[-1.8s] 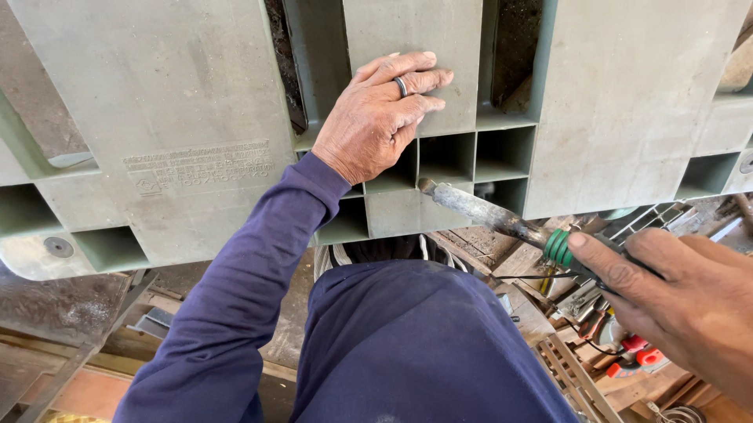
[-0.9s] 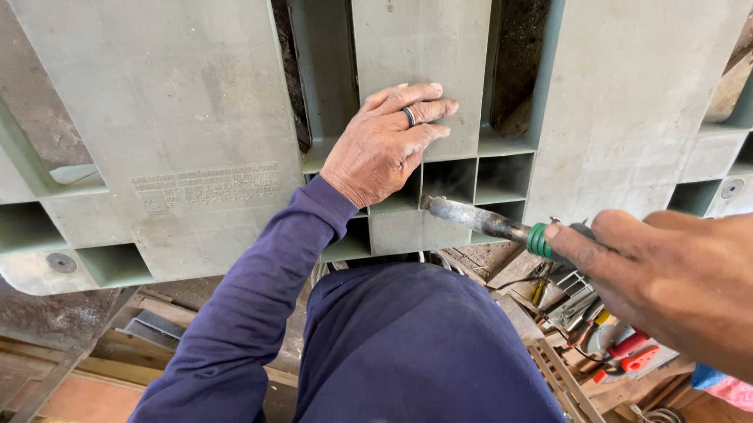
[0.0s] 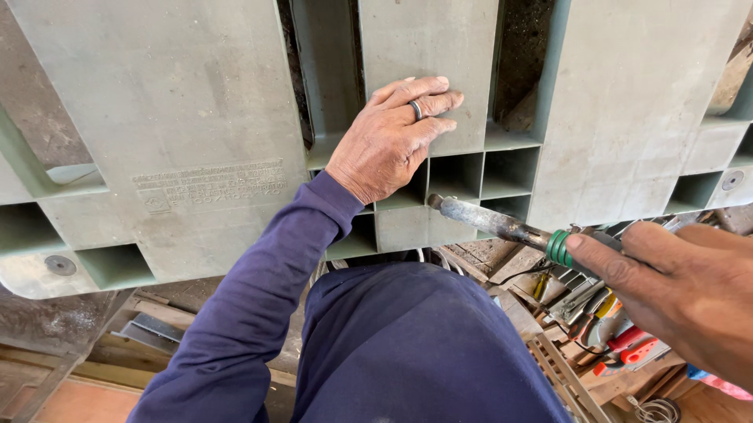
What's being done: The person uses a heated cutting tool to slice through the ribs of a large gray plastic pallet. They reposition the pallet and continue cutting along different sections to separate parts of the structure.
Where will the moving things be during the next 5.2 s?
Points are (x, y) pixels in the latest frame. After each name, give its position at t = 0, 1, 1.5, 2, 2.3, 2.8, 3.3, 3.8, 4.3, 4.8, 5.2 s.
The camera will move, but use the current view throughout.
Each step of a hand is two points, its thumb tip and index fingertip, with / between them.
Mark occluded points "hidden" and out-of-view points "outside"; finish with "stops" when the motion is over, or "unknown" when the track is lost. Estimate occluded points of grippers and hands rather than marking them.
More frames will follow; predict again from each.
green-handled soldering iron with cord: (555, 246) (543, 242) (543, 241) (545, 240) (545, 237) (559, 279) (487, 301) (455, 234) (346, 261) (281, 287) (303, 273)
left hand: (430, 138)/(449, 128) (423, 135)/(446, 126) (423, 134)/(446, 125) (422, 130)/(444, 123) (425, 128)/(446, 122) (422, 127)/(442, 121) (406, 116)/(435, 106) (438, 266)/(439, 251) (378, 278)/(374, 265) (274, 335)/(253, 299) (277, 310)/(253, 318)
right hand: (637, 296)/(592, 242) (631, 311)/(613, 284) (628, 309)/(615, 276) (634, 310)/(614, 268) (626, 303)/(613, 265) (597, 331)/(585, 284) (524, 322)/(489, 308) (452, 283)/(476, 234) (463, 196)/(466, 165) (488, 128)/(486, 118) (491, 132)/(488, 127)

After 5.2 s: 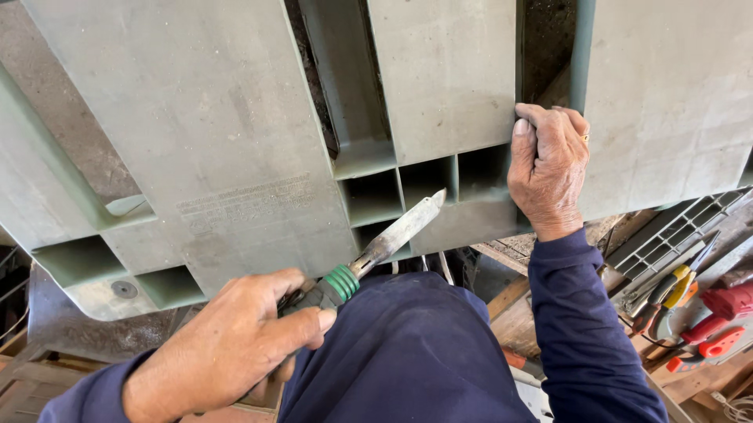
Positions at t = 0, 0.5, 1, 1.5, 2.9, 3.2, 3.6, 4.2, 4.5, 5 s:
green-handled soldering iron with cord: (341, 282) (352, 262) (352, 269) (348, 273) (349, 269) (345, 300) (439, 246) (655, 229) (604, 244) (562, 284)
left hand: (320, 320)/(298, 328) (339, 279)/(311, 326) (338, 286)/(314, 341) (334, 294)/(312, 344) (338, 286)/(316, 329) (320, 316)/(316, 355) (448, 289)/(429, 257) (483, 245)/(463, 210) (428, 132)/(417, 107) (443, 56)/(389, 1)
right hand: (523, 120)/(520, 116) (510, 124)/(507, 115) (499, 124)/(498, 114) (497, 125)/(497, 115) (499, 125)/(499, 115) (508, 119)/(505, 106) (553, 214)/(508, 196) (601, 239)/(600, 220) (592, 268)/(590, 253) (561, 317)/(576, 265)

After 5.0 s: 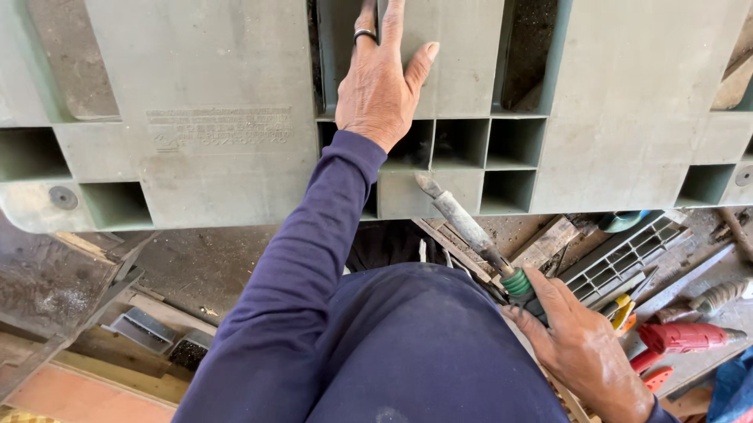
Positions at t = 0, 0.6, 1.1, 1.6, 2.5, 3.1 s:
green-handled soldering iron with cord: (514, 281) (539, 274) (545, 322) (574, 254) (509, 192) (566, 122)
left hand: (436, 43)/outside (436, 56)/outside (430, 79)/(388, 13) (430, 85)/(390, 20) (435, 305)/(456, 298) (453, 22)/outside
right hand: (510, 313)/(529, 263) (534, 311)/(547, 266) (575, 343)/(563, 340) (590, 291)/(582, 250) (544, 265)/(496, 190) (582, 125)/(596, 83)

